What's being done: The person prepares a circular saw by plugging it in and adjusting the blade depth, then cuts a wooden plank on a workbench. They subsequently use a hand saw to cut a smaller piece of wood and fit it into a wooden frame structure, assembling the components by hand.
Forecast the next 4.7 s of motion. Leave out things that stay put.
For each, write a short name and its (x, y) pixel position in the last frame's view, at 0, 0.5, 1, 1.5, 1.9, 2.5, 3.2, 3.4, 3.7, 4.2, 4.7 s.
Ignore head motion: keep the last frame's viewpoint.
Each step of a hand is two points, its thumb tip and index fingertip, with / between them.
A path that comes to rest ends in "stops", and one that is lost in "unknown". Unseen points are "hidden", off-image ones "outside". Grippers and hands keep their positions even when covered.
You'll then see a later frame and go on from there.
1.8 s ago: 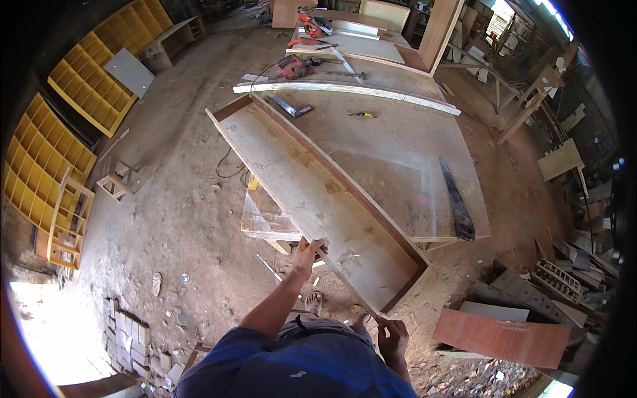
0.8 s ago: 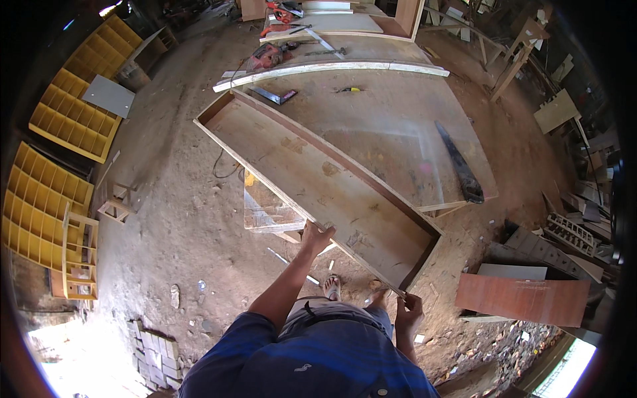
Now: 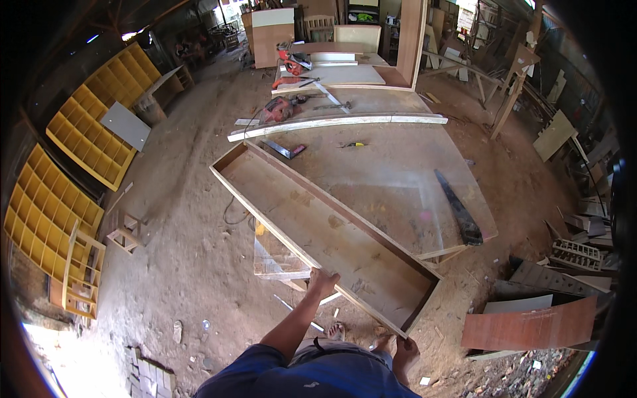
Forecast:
long shallow wooden box frame: (323, 234) (327, 235) (334, 243) (341, 245) (355, 255) (364, 251) (374, 241) (374, 240) (373, 240) (378, 233) (389, 215)
long narrow wooden side strip: (294, 249) (297, 249) (310, 262) (314, 266) (324, 273) (336, 272) (349, 266) (349, 264) (346, 264) (351, 258) (365, 240)
left hand: (338, 276)/(316, 269) (341, 271)/(330, 266) (332, 274)/(305, 253) (384, 328)/(385, 321) (381, 330)/(380, 322) (385, 318)/(384, 311) (395, 305)/(395, 296) (396, 304)/(397, 296) (397, 305)/(397, 295) (404, 293)/(402, 284) (416, 264)/(413, 255)
right hand: (400, 338)/(405, 336) (408, 335)/(399, 335) (401, 334)/(391, 339) (396, 333)/(390, 335) (382, 343)/(392, 333) (393, 328)/(394, 320) (412, 309)/(404, 306) (421, 306)/(408, 303) (408, 302)/(399, 304) (413, 289)/(404, 296) (427, 257)/(418, 269)

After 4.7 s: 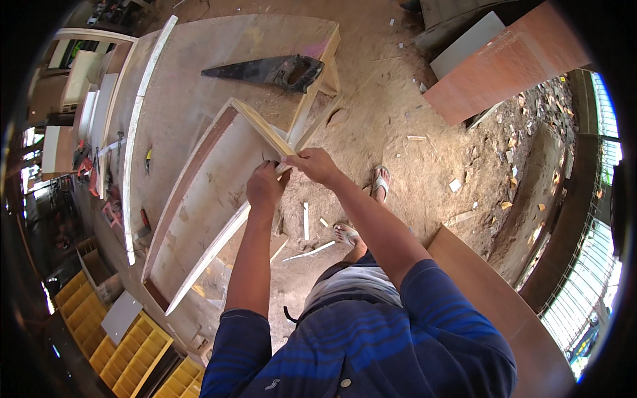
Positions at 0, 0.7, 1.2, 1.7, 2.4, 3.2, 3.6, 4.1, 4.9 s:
long shallow wooden box frame: (207, 194) (195, 176) (193, 188) (185, 225) (189, 228) (179, 233) (181, 222) (192, 220) (167, 281)
long narrow wooden side strip: (221, 241) (219, 225) (219, 233) (212, 243) (210, 244) (198, 246) (200, 241) (196, 272) (181, 301)
right hand: (284, 162)/(300, 168) (293, 155)/(292, 152) (284, 151)/(295, 149) (294, 126)/(302, 120) (238, 174)/(235, 152) (213, 230)/(195, 218) (216, 228)/(202, 219) (224, 233)/(212, 222) (186, 299)/(180, 293)

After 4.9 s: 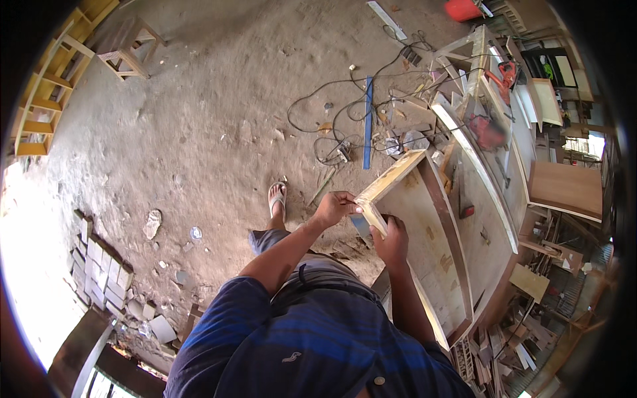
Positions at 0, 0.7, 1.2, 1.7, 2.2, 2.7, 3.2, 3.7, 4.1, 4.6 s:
long shallow wooden box frame: (426, 239) (425, 239) (426, 241) (421, 245) (422, 249) stops
long narrow wooden side strip: (413, 281) (409, 274) (409, 276) (405, 276) (404, 276) (403, 275) (403, 275) (398, 279) stops
left hand: (359, 208)/(357, 203) (351, 203)/(362, 190) (353, 209)/(361, 192) (350, 213)/(362, 194) (348, 215)/(360, 198) (348, 213)/(360, 198) (346, 213)/(358, 197) (340, 215)/(337, 222) (345, 216)/(343, 226) (343, 214)/(343, 223)
right hand: (374, 229)/(385, 217) (375, 225)/(384, 220) (375, 226)/(383, 221) (373, 233)/(380, 228) (372, 234)/(377, 230) (370, 236)/(377, 231) (370, 235)/(377, 230) (365, 245)/(369, 237) (366, 250)/(374, 241) (414, 304)/(406, 304)

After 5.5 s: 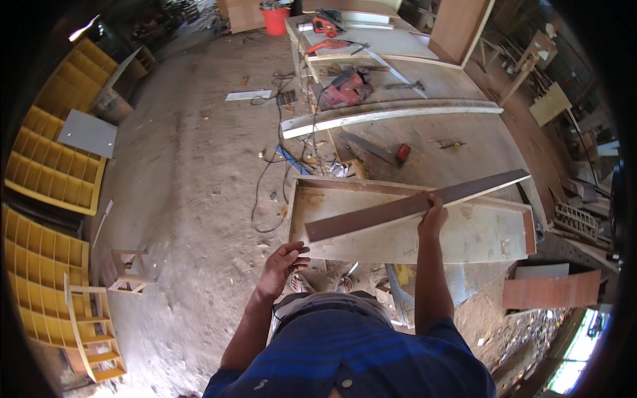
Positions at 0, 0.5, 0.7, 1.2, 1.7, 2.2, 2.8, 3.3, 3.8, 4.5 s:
long narrow wooden side strip: (423, 202) (415, 158) (411, 159) (413, 161) (428, 159) (428, 159) (428, 159) (428, 159) hidden hidden
orange-red circular saw: (326, 24) (326, 24) (326, 24) (326, 24) (326, 24) (326, 24) (326, 24) (326, 24) (352, 39) (341, 36)
left hand: (292, 252)/(300, 246) (260, 288)/(265, 283) (253, 293)/(258, 288) (220, 256)/(222, 254) (206, 217)/(207, 213) (198, 223)/(196, 228) (211, 147)/(212, 151) (227, 102)/(227, 103) (226, 115)/(225, 121) (221, 105)/(218, 110)
right hand: (431, 195)/(429, 195) (413, 150)/(414, 153) (408, 150)/(410, 157) (373, 159)/(378, 159) (304, 151)/(308, 150) (230, 94)/(234, 94) (255, 63)/(261, 66) (279, 42)/(286, 40) (337, 56)/(342, 56) (339, 52)/(345, 51)

